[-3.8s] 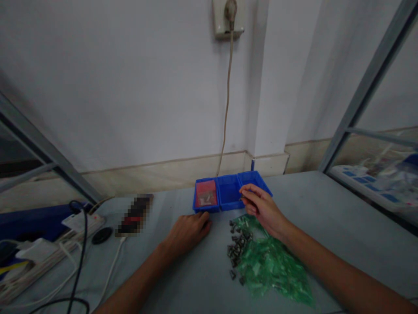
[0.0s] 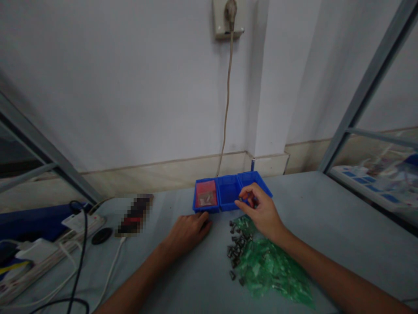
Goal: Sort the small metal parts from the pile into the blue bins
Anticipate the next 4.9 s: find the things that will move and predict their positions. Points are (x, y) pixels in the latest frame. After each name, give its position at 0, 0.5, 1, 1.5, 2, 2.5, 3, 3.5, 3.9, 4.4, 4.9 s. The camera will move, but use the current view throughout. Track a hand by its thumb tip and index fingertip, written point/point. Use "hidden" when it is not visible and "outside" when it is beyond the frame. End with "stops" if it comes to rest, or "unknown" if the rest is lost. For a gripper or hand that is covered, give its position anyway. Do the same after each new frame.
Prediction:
small dark metal part: (239, 200) (239, 194) (242, 191) (243, 194) (246, 193) (249, 192) stops
right hand: (237, 201)/(240, 197) (239, 197)/(241, 194) (243, 190)/(243, 190) (244, 188)/(242, 197) (246, 186)/(246, 199) (248, 185)/(250, 200) stops

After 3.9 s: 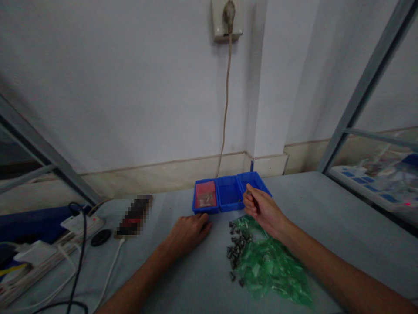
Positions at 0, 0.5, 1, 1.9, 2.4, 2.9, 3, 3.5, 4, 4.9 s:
small dark metal part: (249, 192) (248, 193) (248, 194) (249, 194) (249, 196) (248, 197) (248, 197) (248, 196) (243, 193) (235, 197)
right hand: (247, 185)/(250, 200) (247, 186)/(249, 201) (248, 185)/(249, 201) (248, 186)/(249, 201) (247, 186)/(249, 201) (247, 186)/(249, 201) (247, 186)/(249, 201) (246, 186)/(247, 199) (244, 189)/(245, 195) (237, 199)/(238, 197)

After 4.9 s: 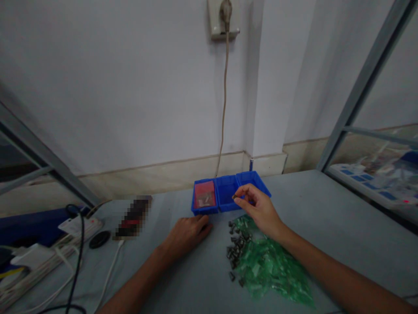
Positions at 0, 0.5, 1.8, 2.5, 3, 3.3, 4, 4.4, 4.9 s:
small dark metal part: (234, 197) (235, 195) (246, 196) (245, 196) (244, 197) (244, 197) (243, 195) (241, 194) (233, 200)
right hand: (236, 199)/(236, 197) (238, 195)/(235, 196) (246, 186)/(246, 202) (245, 186)/(244, 202) (244, 187)/(243, 203) (244, 187)/(244, 202) (243, 188)/(241, 199) (242, 190)/(239, 198) (234, 201)/(236, 199)

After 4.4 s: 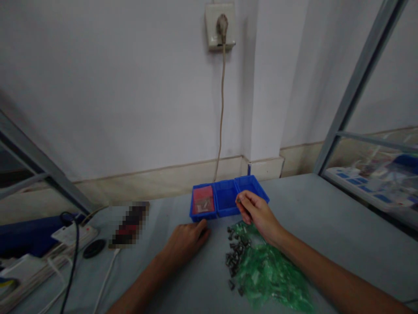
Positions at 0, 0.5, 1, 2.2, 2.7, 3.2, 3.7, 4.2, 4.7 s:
small dark metal part: (239, 199) (232, 205) (233, 203) stops
right hand: (240, 195)/(237, 203) (232, 206)/(234, 204) (234, 202)/(235, 203) stops

